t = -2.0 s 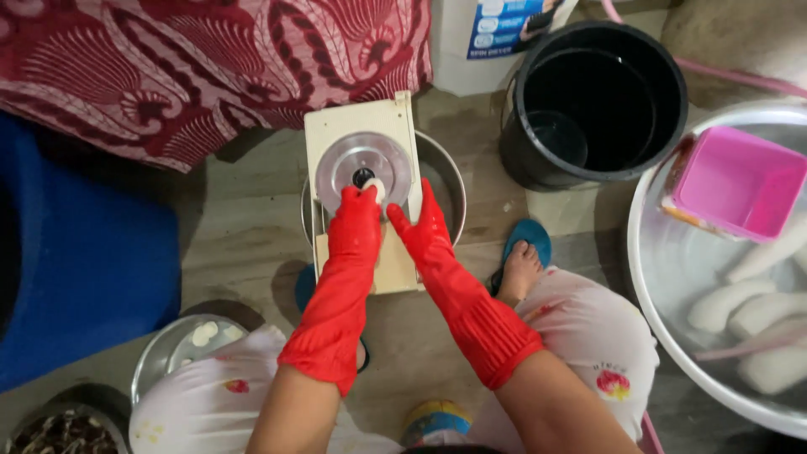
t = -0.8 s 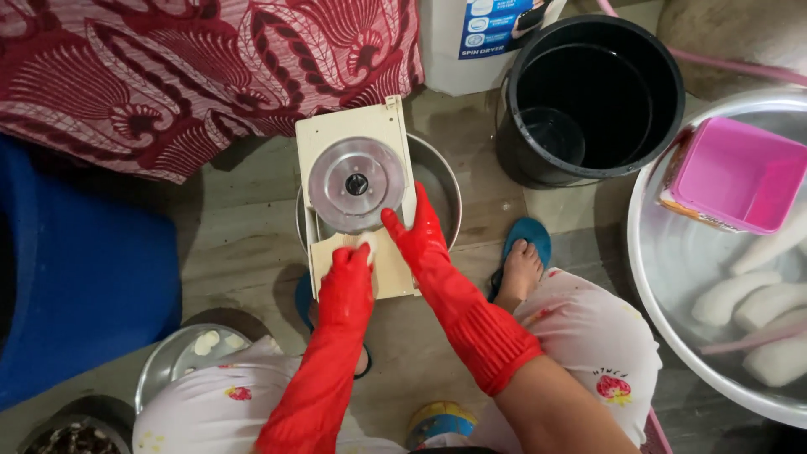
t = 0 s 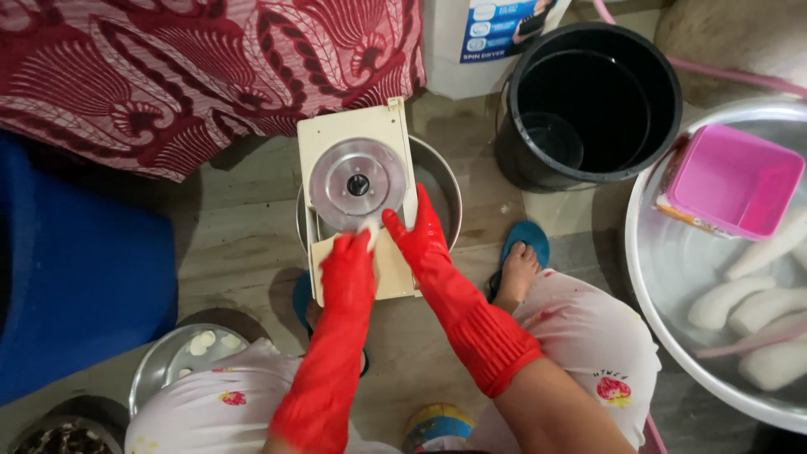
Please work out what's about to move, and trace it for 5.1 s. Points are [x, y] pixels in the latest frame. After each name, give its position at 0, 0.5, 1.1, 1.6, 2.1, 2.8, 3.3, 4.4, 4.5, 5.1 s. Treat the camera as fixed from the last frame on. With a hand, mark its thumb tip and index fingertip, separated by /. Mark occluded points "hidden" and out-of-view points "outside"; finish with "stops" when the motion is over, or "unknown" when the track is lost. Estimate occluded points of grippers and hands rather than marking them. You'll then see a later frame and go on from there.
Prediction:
small white cassava stub: [368, 232] [369, 241] [370, 235] [371, 229] [371, 221] [372, 226] [368, 250] [371, 225] [373, 208] [372, 229]
left hand: [366, 266]/[365, 243] [368, 261]/[365, 241] [370, 255]/[367, 237] [370, 249]/[368, 232] [371, 240]/[368, 223] [370, 244]/[367, 227] [370, 260]/[365, 243] [370, 242]/[367, 235] [372, 230]/[368, 220] [369, 247]/[365, 240]

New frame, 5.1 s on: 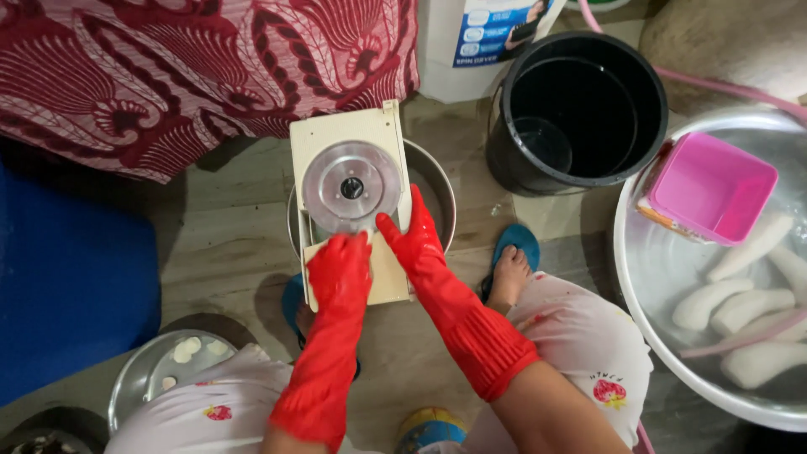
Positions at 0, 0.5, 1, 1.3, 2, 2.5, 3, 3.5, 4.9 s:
small white cassava stub: [367, 233] [368, 228] [369, 223] [370, 220] hidden hidden [515, 212] [668, 270] hidden
long curved peeled cassava: [706, 301] [706, 301] [706, 301] [706, 301] [706, 301] [706, 301] [706, 301] [706, 301] [653, 278]
left hand: [365, 251]/[360, 244] [368, 256]/[360, 256] [365, 262]/[362, 259] [368, 233]/[361, 225] [397, 298]/[388, 262] [377, 304]/[387, 281] [472, 234]/[467, 186] [397, 245]/[383, 220] [399, 238]/[384, 211]
right hand: [378, 216]/[415, 189] [379, 217]/[415, 191] [377, 215]/[414, 189] [378, 219]/[414, 191] [394, 257]/[418, 223] [417, 279]/[433, 244] [522, 191]/[509, 189] [670, 261]/[683, 258] [647, 262]/[650, 273]

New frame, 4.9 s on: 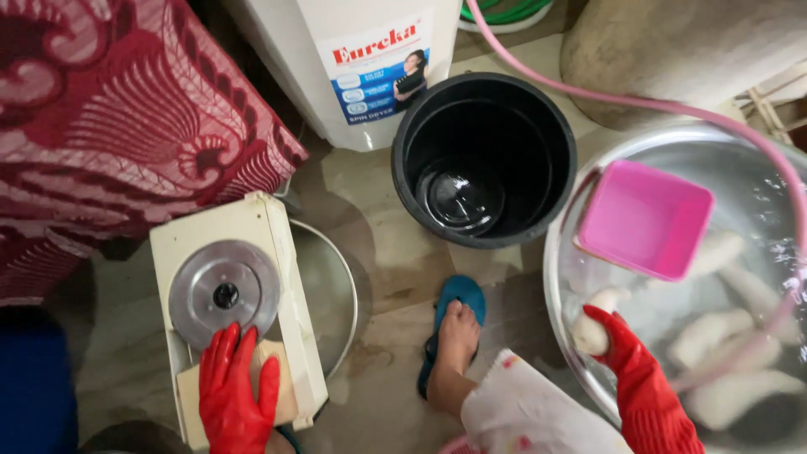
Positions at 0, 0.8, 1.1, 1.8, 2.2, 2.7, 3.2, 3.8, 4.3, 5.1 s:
long curved peeled cassava: [596, 320] [535, 278] [275, 362] [166, 407] [196, 357] [146, 422] [165, 394] [201, 360] [128, 407] [172, 384]
left hand: [269, 362]/[248, 333] [248, 388]/[222, 361] outside [247, 410]/[200, 381] [231, 381]/[198, 353] [157, 448]/[176, 425] [163, 420]/[186, 383] [235, 351]/[197, 319] [142, 416]/[141, 364] [221, 396]/[179, 374]
right hand: [586, 306]/[593, 314] [565, 277]/[530, 261] [254, 361]/[290, 326] outside/[192, 420] [277, 404]/[253, 380] outside outside [214, 443]/[230, 389] outside/[209, 405] [250, 410]/[244, 373]

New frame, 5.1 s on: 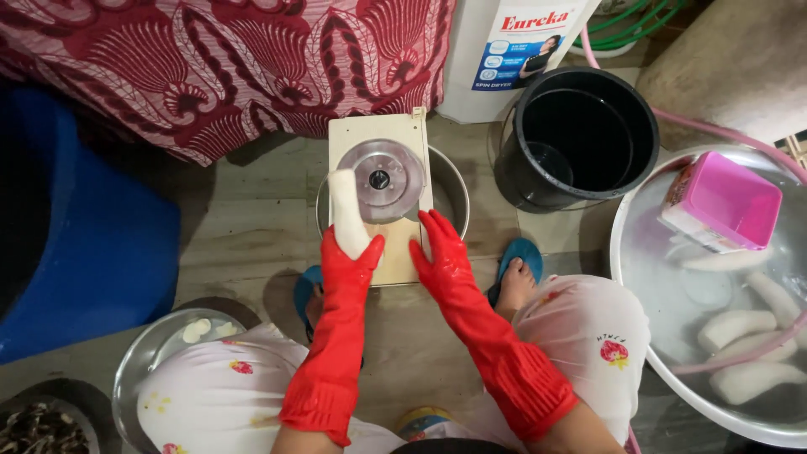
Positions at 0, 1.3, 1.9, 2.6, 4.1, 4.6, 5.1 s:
long curved peeled cassava: [349, 221] [356, 153] [362, 163] [365, 210] stops
left hand: [387, 235]/[345, 222] [384, 165]/[348, 159] [387, 176]/[351, 167] [394, 211]/[359, 201] stops
right hand: [414, 244]/[420, 213] [399, 197]/[434, 176] stops

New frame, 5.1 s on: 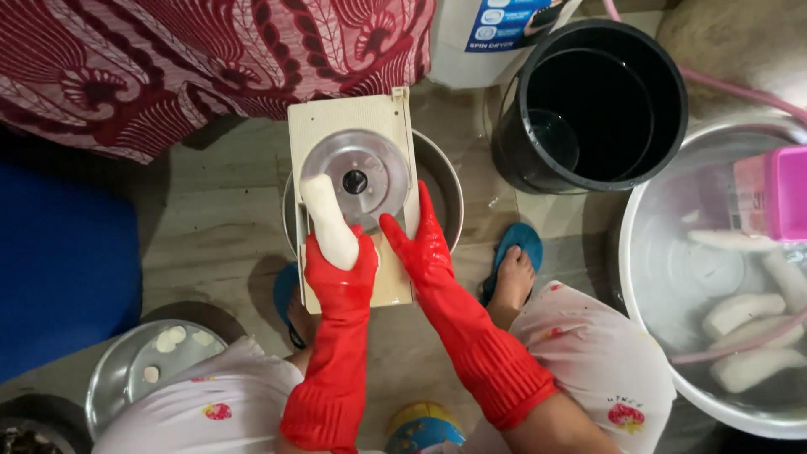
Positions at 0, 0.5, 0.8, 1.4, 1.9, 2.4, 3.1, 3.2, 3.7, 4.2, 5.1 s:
long curved peeled cassava: [333, 228] [331, 229] [322, 169] [330, 194] [328, 195] [327, 195] [329, 213] [322, 178] [327, 189] [320, 151] [304, 254]
left hand: [366, 230]/[326, 221] [363, 231]/[325, 222] [356, 176]/[315, 170] [362, 204]/[321, 197] [360, 202]/[320, 195] [358, 203]/[318, 195] [361, 223]/[321, 215] [358, 188]/[316, 181] [357, 195]/[319, 189] [359, 159]/[321, 145] [352, 249]/[307, 228]

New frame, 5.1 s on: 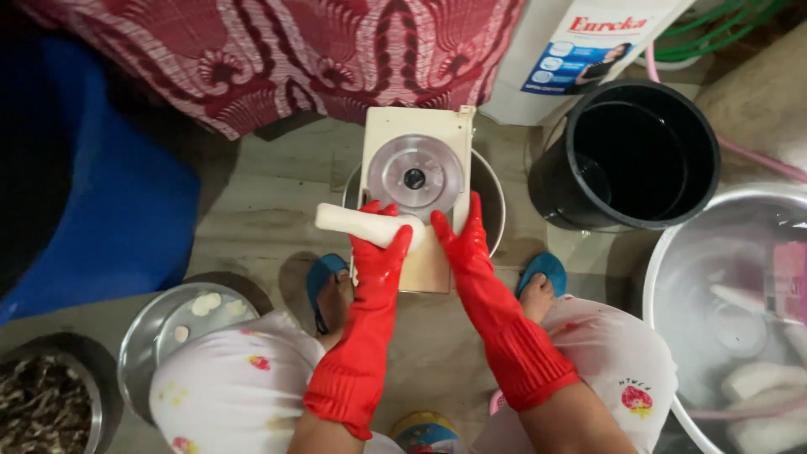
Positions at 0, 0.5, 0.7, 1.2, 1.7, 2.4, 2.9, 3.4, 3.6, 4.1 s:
right hand: [432, 212]/[473, 193] [416, 258]/[447, 224] stops

